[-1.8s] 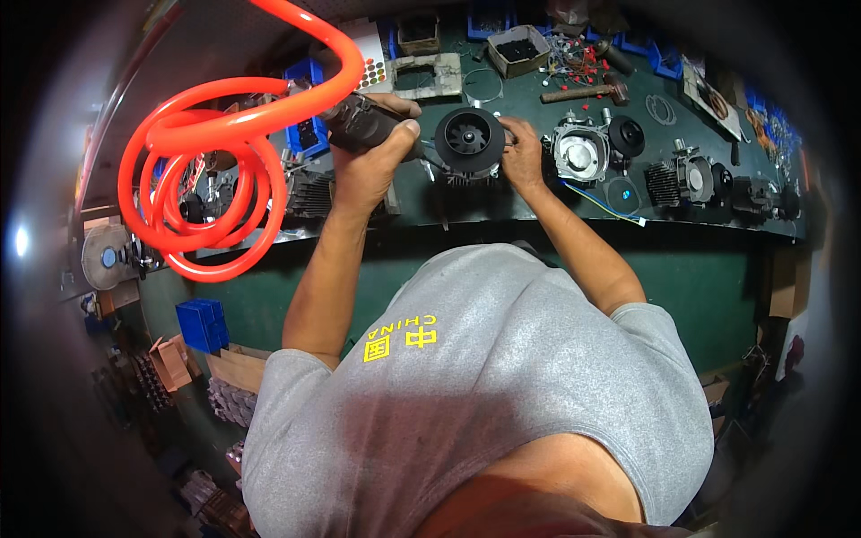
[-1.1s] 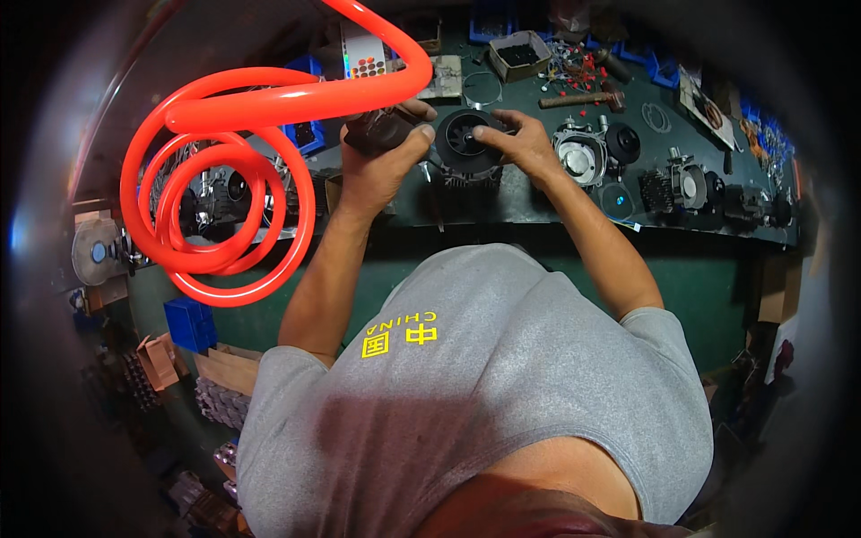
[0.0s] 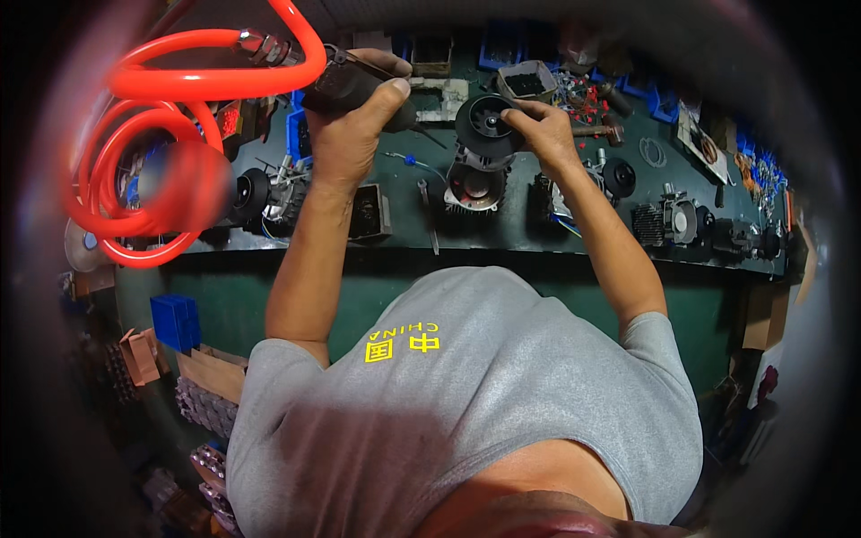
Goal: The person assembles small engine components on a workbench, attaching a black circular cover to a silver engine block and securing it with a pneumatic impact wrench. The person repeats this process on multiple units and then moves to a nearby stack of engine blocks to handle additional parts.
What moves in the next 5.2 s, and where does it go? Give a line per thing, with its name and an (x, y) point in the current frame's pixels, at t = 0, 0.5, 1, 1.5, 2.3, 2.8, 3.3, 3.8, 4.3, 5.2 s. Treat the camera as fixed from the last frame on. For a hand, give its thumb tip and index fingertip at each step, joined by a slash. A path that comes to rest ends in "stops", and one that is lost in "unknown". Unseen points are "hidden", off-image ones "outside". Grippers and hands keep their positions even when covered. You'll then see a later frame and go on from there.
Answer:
black pneumatic driver with red coiled hose: (352, 89) (370, 119) (400, 153) stops
black circular fan cover assembly: (490, 122) (469, 93) (457, 99) stops
thin gray ring gasket: (487, 115) (487, 115) (487, 115) (487, 115) (497, 129) (518, 112) (478, 161) (468, 180) (476, 180) (476, 178)
left hand: (404, 84)/(395, 62) (398, 125)/(392, 115) (417, 157)/(413, 154) (421, 159)/(409, 159) (416, 155)/(395, 151) (426, 149)/(416, 138) (445, 189)/(451, 193) (433, 194)/(434, 192) (445, 191)/(444, 189) (449, 194)/(446, 190)
right hand: (504, 111)/(505, 104) (480, 84)/(481, 81) (471, 86)/(471, 94) (508, 124)/(510, 122) (511, 123)/(521, 125) (549, 127)/(550, 122) (510, 176)/(516, 167) (509, 210)/(513, 201) (492, 214)/(501, 205) (492, 212)/(500, 207)

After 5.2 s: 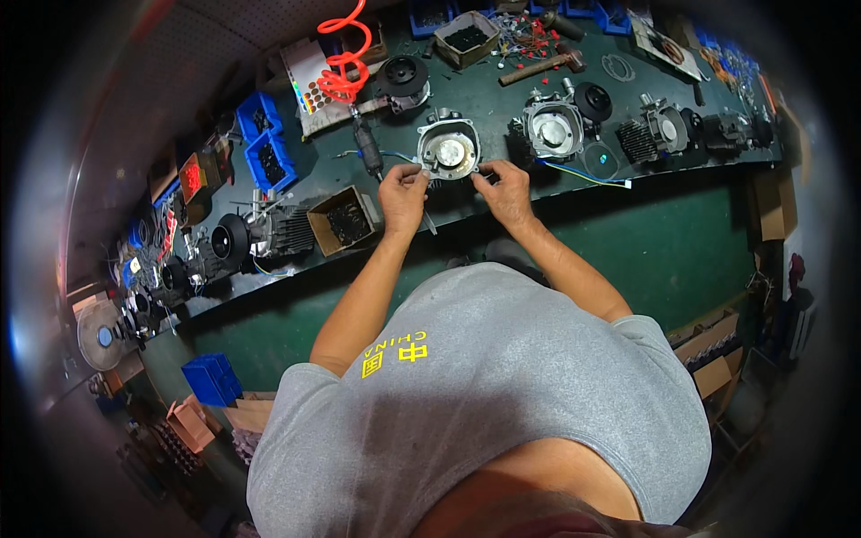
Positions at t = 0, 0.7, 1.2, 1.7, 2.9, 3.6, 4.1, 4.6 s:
black circular fan cover assembly: (402, 77) (402, 77) (402, 77) (407, 77) (422, 117) (438, 130) (438, 133) (445, 136)
left hand: (427, 172)/(422, 169) (428, 184)/(421, 171) (428, 184)/(420, 171) (401, 81)/(395, 98) (402, 120)/(402, 112) (426, 135)/(409, 124) (426, 139)/(407, 127) (430, 141)/(413, 131)

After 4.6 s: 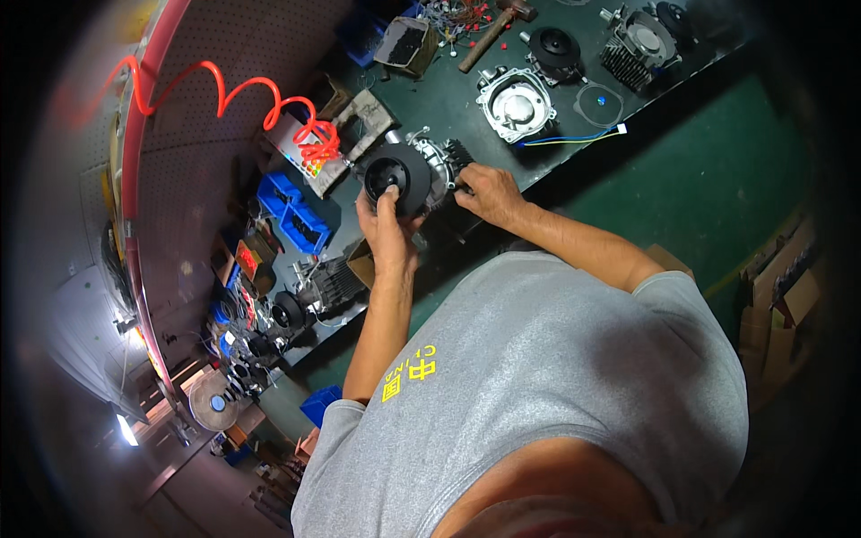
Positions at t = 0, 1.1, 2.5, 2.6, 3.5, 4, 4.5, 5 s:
left hand: (391, 187)/(381, 178) (403, 194)/(381, 182) (431, 208)/(421, 204) (431, 208)/(420, 203) (413, 184)/(409, 171) (400, 176)/(402, 162) (423, 94)/(422, 92) (412, 121)/(419, 121)
right hand: (460, 194)/(465, 184) (461, 192)/(465, 184) (470, 185)/(478, 175) (470, 184)/(478, 175) (468, 156)/(469, 149) (467, 166)/(470, 154) (457, 176)/(460, 157) (448, 173)/(450, 149)

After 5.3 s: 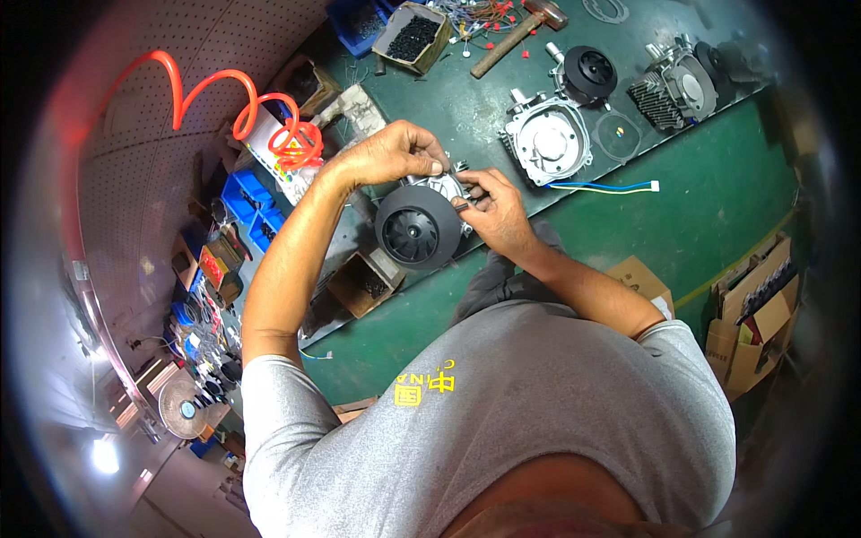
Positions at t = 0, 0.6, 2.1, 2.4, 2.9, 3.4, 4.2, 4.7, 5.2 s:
black pneumatic driver with red coiled hose: hidden hidden (227, 249) (254, 273) (250, 281) (198, 273) (267, 184) (307, 182) (320, 177)
left hand: (441, 172)/(445, 169) (439, 172)/(440, 159) (195, 283)/(197, 237) (211, 320)/(240, 293) (247, 369)/(234, 328) (197, 302)/(164, 283) (290, 165)/(265, 157) (373, 177)/(335, 147) (395, 167)/(363, 147)
right hand: (457, 205)/(458, 176) (459, 203)/(460, 176) (262, 320)/(265, 261) (288, 342)/(301, 312) (309, 375)/(307, 324) (487, 191)/(500, 158) (450, 197)/(451, 166) stops

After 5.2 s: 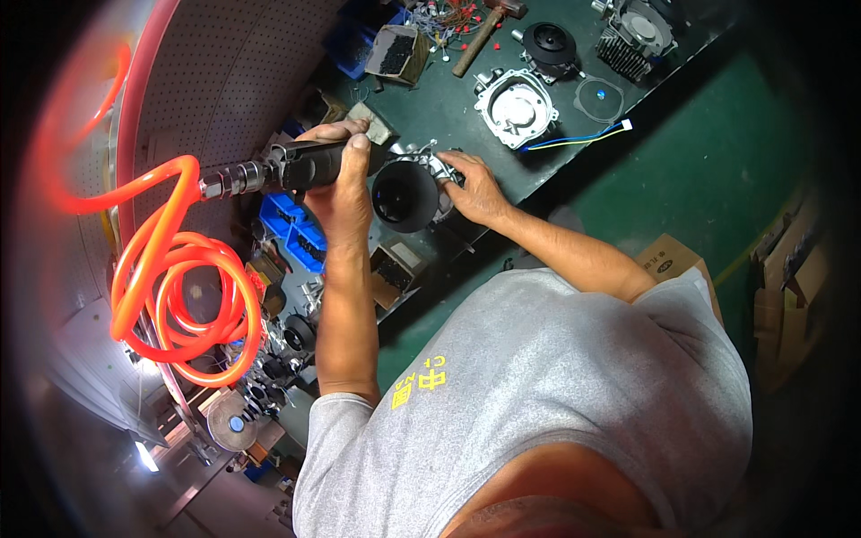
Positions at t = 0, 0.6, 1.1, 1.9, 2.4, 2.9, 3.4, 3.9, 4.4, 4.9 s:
black pneumatic driver with red coiled hose: (320, 164) (233, 248) (299, 289) (306, 285) (340, 263) (313, 260) (312, 271) (320, 272) stops
left hand: (361, 138)/(335, 127) (249, 208)/(227, 203) (308, 262)/(291, 257) (320, 258)/(300, 252) (369, 238)/(348, 238) (340, 234)/(320, 225) (329, 259)/(319, 250) (338, 262)/(326, 255) stops
right hand: (444, 181)/(441, 154) (445, 191)/(445, 148) (446, 204)/(448, 146) (446, 201)/(445, 145) (443, 200)/(444, 145) (451, 199)/(452, 141) (431, 200)/(378, 185) (360, 198)/(347, 137) (422, 190)/(392, 207) (425, 191)/(366, 184)

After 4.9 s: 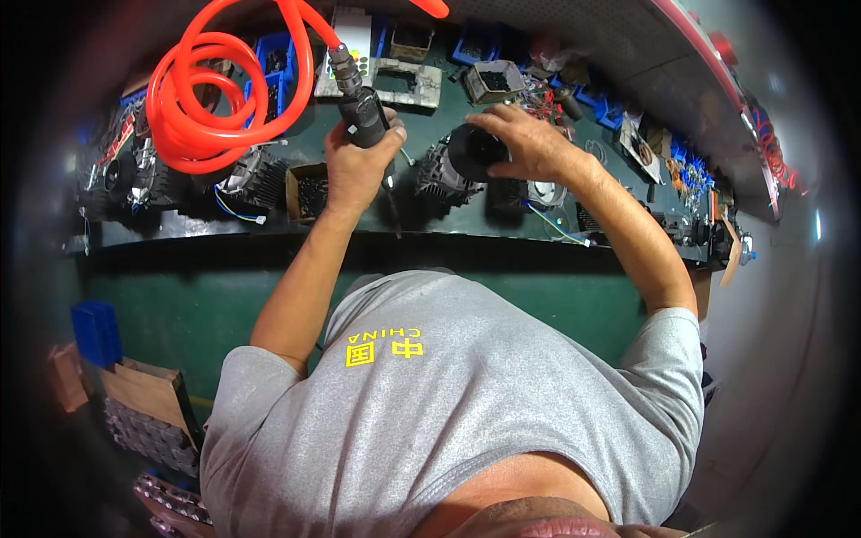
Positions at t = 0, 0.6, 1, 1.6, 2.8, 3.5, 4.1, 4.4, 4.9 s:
black pneumatic driver with red coiled hose: (365, 118) (404, 80) (468, 93) (532, 78) (533, 88) (529, 74) (449, 63) (400, 118) (382, 129)
left hand: (401, 131)/(392, 115) (448, 82)/(441, 64) (442, 70)/(425, 85) (561, 80)/(562, 59) (552, 108)/(550, 95) (549, 83)/(547, 68) (481, 70)/(477, 54) (434, 112)/(426, 95) (412, 117)/(405, 103)
right hand: (494, 163)/(471, 116) (437, 140)/(416, 135) (483, 143)/(466, 149) (557, 120)/(545, 93) (458, 174)/(474, 148) (469, 153)/(471, 143) (499, 126)/(504, 114) (490, 153)/(508, 132) (457, 188)/(487, 156)

